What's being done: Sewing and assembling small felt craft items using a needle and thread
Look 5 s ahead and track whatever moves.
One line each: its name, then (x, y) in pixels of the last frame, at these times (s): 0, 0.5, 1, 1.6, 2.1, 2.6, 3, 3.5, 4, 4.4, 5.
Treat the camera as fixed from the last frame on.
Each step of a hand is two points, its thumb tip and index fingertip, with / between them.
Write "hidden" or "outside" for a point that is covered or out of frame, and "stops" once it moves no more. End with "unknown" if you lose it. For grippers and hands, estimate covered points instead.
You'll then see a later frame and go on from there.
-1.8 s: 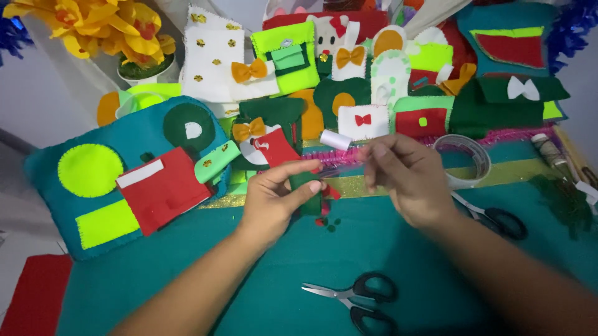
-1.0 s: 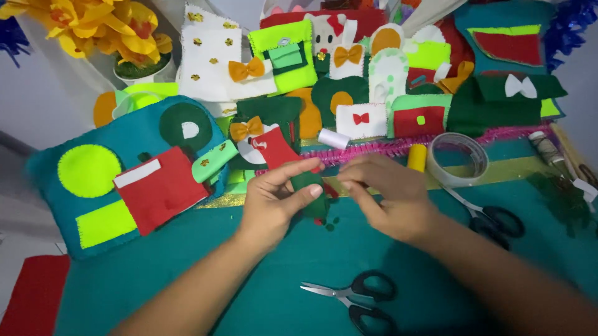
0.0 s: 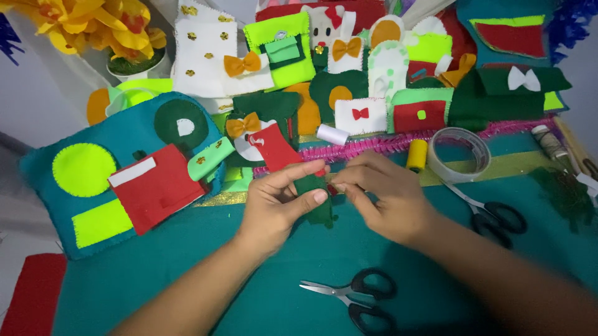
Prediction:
small dark green felt piece with red dot: (313, 194) (318, 198) (317, 197) (312, 190) (310, 191) (311, 192) (305, 189) (297, 178) (311, 194) stops
sewing needle with thread: (330, 184) (331, 187) hidden hidden (330, 189) (341, 172) (354, 140) (341, 160) (328, 181) stops
left hand: (325, 196)/(320, 161) (333, 201)/(328, 164) (329, 202)/(325, 166) (327, 193)/(323, 161) (323, 197)/(322, 163) (322, 196)/(323, 165) (317, 186)/(316, 158) (305, 174)/(302, 149) (325, 193)/(322, 164) (327, 198)/(323, 166) (327, 197)/(321, 164)
right hand: (342, 179)/(333, 187) (342, 183)/(334, 191) (338, 190)/(328, 192) (354, 177)/(348, 175) (341, 188)/(335, 192) (354, 172)/(340, 169) (383, 140)/(359, 143) (426, 109)/(418, 79) (338, 185)/(333, 187) stops

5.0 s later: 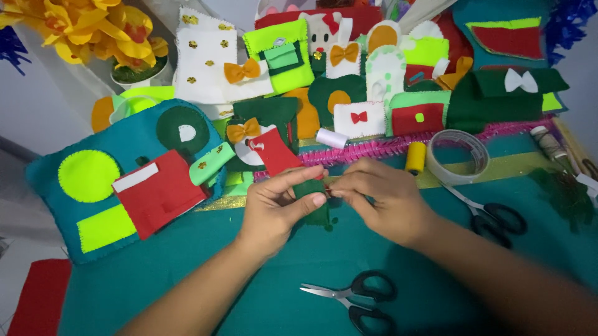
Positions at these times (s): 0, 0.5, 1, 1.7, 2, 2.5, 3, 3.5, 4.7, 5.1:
small dark green felt piece with red dot: (312, 198) (315, 200) (315, 200) (303, 187) (307, 192) (301, 187) (294, 178) (303, 187) (309, 193) (309, 193)
sewing needle with thread: (327, 188) (328, 190) (332, 183) (338, 175) (328, 188) (348, 156) (448, 85) (327, 178) stops
left hand: (325, 200)/(319, 167) (329, 203)/(324, 169) (327, 201)/(325, 171) (309, 189)/(308, 158) (317, 194)/(319, 164) (311, 193)/(317, 171) (305, 176)/(302, 149) (317, 191)/(314, 157) (324, 199)/(321, 164) (323, 199)/(320, 165)
right hand: (340, 186)/(332, 189) (336, 186)/(328, 191) (336, 189)/(330, 185) (349, 177)/(342, 174) (338, 190)/(332, 193) (358, 159)/(350, 157) (458, 88)/(450, 92) (347, 179)/(334, 177) (342, 183)/(330, 179) (342, 180)/(327, 181)

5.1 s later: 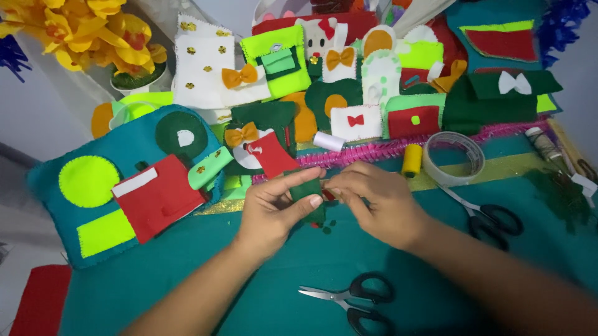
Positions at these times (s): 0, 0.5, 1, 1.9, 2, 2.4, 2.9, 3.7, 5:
small dark green felt piece with red dot: (306, 196) (309, 196) (308, 194) (305, 190) (303, 188) (304, 189) (310, 196) (302, 192) (291, 182)
sewing needle with thread: (323, 185) (325, 190) (328, 187) (334, 183) (330, 192) (326, 199) (326, 194) (328, 183) hidden
left hand: (321, 202)/(317, 168) (322, 202)/(319, 168) (322, 205)/(322, 175) (318, 200)/(319, 170) (317, 199)/(318, 169) (316, 198)/(319, 168) (319, 201)/(330, 178) (313, 199)/(319, 174) (302, 182)/(296, 155)
right hand: (338, 182)/(324, 183) (338, 189)/(328, 187) (326, 201)/(315, 200) (343, 181)/(340, 183) (338, 189)/(335, 194) (334, 201)/(329, 207) (334, 199)/(330, 205) (338, 183)/(327, 182) (392, 135)/(394, 114)

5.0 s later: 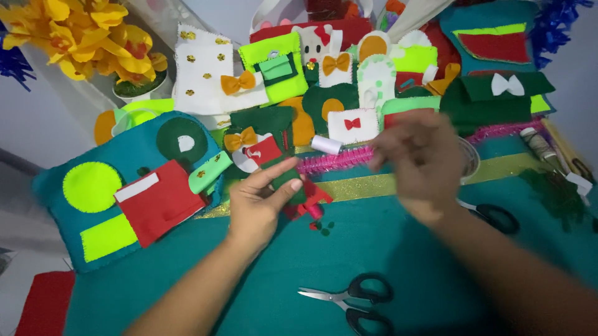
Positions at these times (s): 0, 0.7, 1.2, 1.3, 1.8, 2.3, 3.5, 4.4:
small dark green felt piece with red dot: (288, 184) (302, 195) (303, 196) (303, 196) (305, 197) (307, 197) (298, 188) (302, 193)
left hand: (299, 184)/(293, 158) (318, 201)/(314, 170) (317, 203)/(312, 173) (316, 204)/(312, 174) (320, 205)/(317, 173) (321, 207)/(316, 178) (311, 199)/(307, 172) (314, 200)/(313, 179)
right hand: (384, 137)/(385, 117) (333, 188)/(324, 190) (333, 186)/(323, 190) (333, 185)/(322, 190) (331, 188)/(321, 188) (331, 189)/(326, 185) (335, 193)/(330, 192) (340, 179)/(331, 174)

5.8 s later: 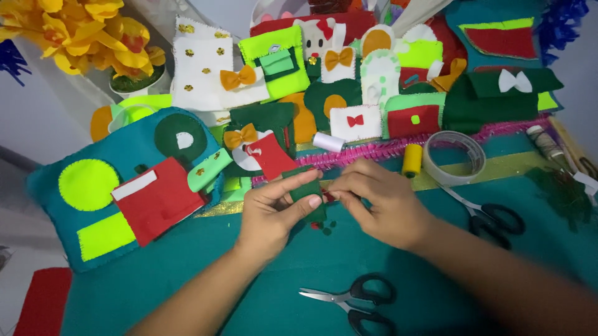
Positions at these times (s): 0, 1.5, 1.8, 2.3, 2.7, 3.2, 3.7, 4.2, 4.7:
small dark green felt piece with red dot: (306, 193) (304, 190) (310, 193) (300, 188) (282, 176) (303, 191) (304, 192) stops
sewing needle with thread: (324, 189) (328, 190) (332, 183) (342, 161) (334, 170) (324, 182) (325, 186) (326, 190) (327, 191)
left hand: (320, 203)/(315, 171) (319, 204)/(314, 172) (321, 209)/(318, 177) (324, 199)/(322, 176) (295, 182)/(287, 158) (318, 204)/(313, 172) (318, 207)/(314, 174) stops
right hand: (335, 189)/(330, 190) (342, 187)/(334, 190) (339, 183)/(332, 185) (356, 162)/(350, 164) (408, 134)/(398, 132) (340, 183)/(330, 181) (338, 186)/(326, 184) (339, 185)/(326, 186) (331, 197)/(319, 189)

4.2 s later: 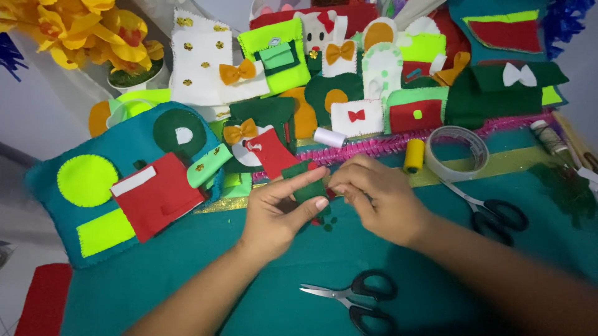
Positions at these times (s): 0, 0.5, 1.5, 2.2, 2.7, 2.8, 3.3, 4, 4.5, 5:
small dark green felt piece with red dot: (307, 188) (309, 189) (300, 183) (303, 187) (306, 188) (306, 187) (304, 183) (293, 177) (297, 178) (301, 181)
sewing needle with thread: (327, 187) (328, 187) (330, 188) (326, 199) (328, 186) (328, 185) (342, 170) hidden hidden (328, 188)
left hand: (319, 203)/(317, 172) (321, 202)/(318, 172) (315, 199)/(316, 172) (313, 200)/(315, 174) (313, 199)/(316, 174) (313, 198)/(316, 174) (312, 193)/(317, 170) (314, 188)/(312, 164) (316, 194)/(316, 169) (319, 200)/(315, 163)
right hand: (340, 181)/(327, 182) (332, 193)/(319, 185) (340, 187)/(333, 191) (335, 203)/(327, 209) (339, 187)/(329, 188) (339, 185)/(329, 181) (354, 168)/(341, 165) (425, 125)/(411, 125) (375, 175)/(357, 172) (343, 186)/(333, 188)

